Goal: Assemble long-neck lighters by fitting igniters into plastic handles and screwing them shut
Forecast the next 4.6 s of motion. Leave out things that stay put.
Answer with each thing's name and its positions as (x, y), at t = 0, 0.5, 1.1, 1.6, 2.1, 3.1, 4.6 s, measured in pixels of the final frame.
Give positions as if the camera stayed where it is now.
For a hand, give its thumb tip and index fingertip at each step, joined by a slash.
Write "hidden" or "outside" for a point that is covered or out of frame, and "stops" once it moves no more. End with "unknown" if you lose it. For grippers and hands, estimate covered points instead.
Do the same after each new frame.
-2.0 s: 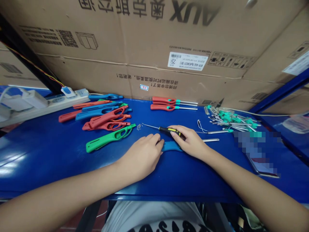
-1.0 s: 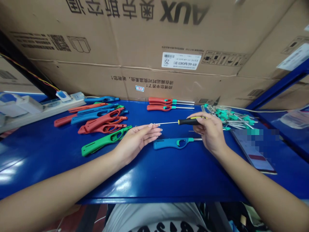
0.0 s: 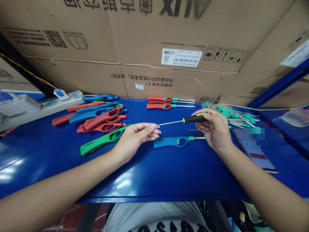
black and yellow screwdriver: (189, 120) (188, 120) (191, 118) (190, 105) (189, 113) (173, 124) (180, 120)
small metal screw: (157, 126) (158, 126) (161, 129) (160, 132) (166, 140) hidden (163, 141)
left hand: (158, 126)/(158, 127) (159, 127)/(159, 128) (161, 128)/(161, 130) (161, 131)/(164, 134) (167, 143)/(169, 145) (163, 154)/(166, 145) (164, 145)/(165, 144)
right hand: (201, 113)/(196, 118) (200, 114)/(195, 117) (202, 113)/(200, 110) (189, 99)/(190, 84) (187, 111)/(196, 91) (167, 129)/(173, 106) (176, 124)/(184, 100)

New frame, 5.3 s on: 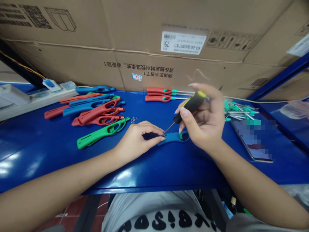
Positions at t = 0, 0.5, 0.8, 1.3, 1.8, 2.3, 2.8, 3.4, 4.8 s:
black and yellow screwdriver: (186, 110) (178, 115) (179, 115) (176, 116) (170, 117) (171, 117) (173, 118) (177, 121) (172, 118)
left hand: (165, 139)/(166, 136) (164, 147)/(165, 134) (162, 145)/(163, 137) (161, 145)/(162, 136) (162, 145)/(161, 141) (162, 145)/(163, 141) (164, 146)/(164, 142) stops
right hand: (182, 112)/(192, 86) (173, 120)/(180, 94) (174, 119)/(180, 94) (171, 121)/(177, 96) (167, 130)/(166, 96) (168, 125)/(165, 100) (175, 121)/(167, 101) (173, 122)/(166, 104) (178, 118)/(167, 95)

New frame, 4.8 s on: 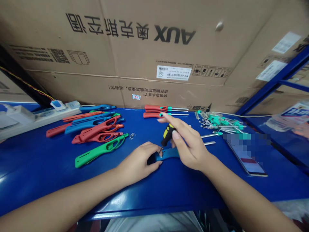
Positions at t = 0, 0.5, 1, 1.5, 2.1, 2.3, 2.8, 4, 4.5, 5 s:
right hand: (172, 135)/(161, 117) (166, 137)/(162, 124) (177, 132)/(162, 118) (166, 138)/(162, 127) (171, 129)/(162, 117) (171, 131)/(166, 122) (170, 135)/(159, 121) (163, 142)/(158, 130) (169, 135)/(157, 122) (171, 137)/(156, 128)

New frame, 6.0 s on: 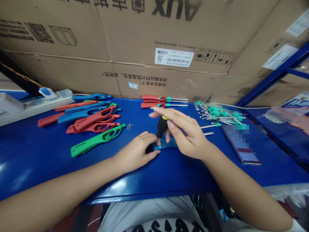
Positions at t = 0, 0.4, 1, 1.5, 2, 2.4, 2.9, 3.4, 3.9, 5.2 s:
black and yellow screwdriver: (162, 127) (161, 128) (163, 127) (162, 129) (164, 127) (201, 97) (205, 114) (197, 122) (195, 122) (194, 117)
blue long-neck lighter: (170, 143) (170, 143) (171, 143) (170, 143) (167, 144) (165, 144) (156, 112) (157, 102) stops
red handle half shell: (92, 119) (92, 119) (92, 119) (92, 119) (92, 119) (92, 119) hidden hidden hidden (94, 112)
left hand: (159, 151)/(160, 149) (160, 151)/(161, 148) (160, 151)/(161, 148) (159, 151)/(161, 148) (160, 151)/(161, 148) (150, 150)/(158, 140) (147, 116)/(150, 112) (151, 104)/(152, 102) (150, 105)/(152, 101) (108, 118)/(105, 115)
right hand: (169, 125)/(152, 113) (166, 125)/(151, 116) (168, 126)/(155, 115) (165, 130)/(153, 121) (156, 133)/(155, 122) (199, 97)/(202, 94) (203, 115)/(200, 113) (194, 126)/(191, 120) (192, 124)/(191, 119) (190, 119)/(190, 113)

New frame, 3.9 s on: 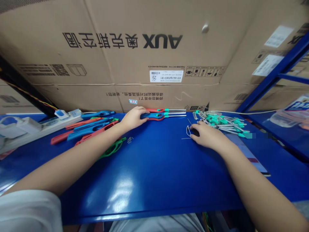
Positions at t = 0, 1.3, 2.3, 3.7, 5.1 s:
black and yellow screwdriver: (195, 131) (193, 127) (167, 119) stops
red handle half shell: hidden (98, 129) (153, 151) (161, 145) (160, 144)
red handle half shell: hidden hidden (154, 154) (164, 159) (160, 158)
igniter with metal tube and wires: (189, 133) (189, 133) (189, 133) (205, 135) (180, 132)
left hand: (149, 118)/(151, 114) (111, 133)/(108, 130) (149, 158)/(154, 141) (156, 167)/(160, 157) (158, 153)/(157, 136)
right hand: (191, 134)/(190, 129) (189, 129)/(189, 123) (170, 154)/(169, 152) (209, 135)/(204, 134) (180, 137)/(179, 136)

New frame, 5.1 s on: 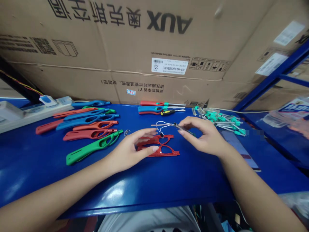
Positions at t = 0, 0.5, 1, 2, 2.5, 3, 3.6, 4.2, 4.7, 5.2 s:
igniter with metal tube and wires: (181, 127) (177, 135) (175, 139) (173, 142) (170, 143) (174, 136) (178, 150) (181, 151) (180, 151) (180, 154)
left hand: (157, 148)/(157, 130) (154, 140)/(156, 130) (153, 135)/(154, 149) (158, 144)/(157, 152) (158, 145)/(156, 152) (153, 146)/(155, 135) (155, 144)/(158, 142) (159, 148)/(162, 147) stops
right hand: (181, 132)/(180, 131) (176, 139)/(174, 137) (174, 143)/(171, 142) (173, 146)/(171, 145) (173, 146)/(167, 146) (176, 140)/(171, 140) (184, 152)/(182, 154) (188, 151)/(188, 155) (189, 150)/(191, 157) (187, 152)/(190, 159)

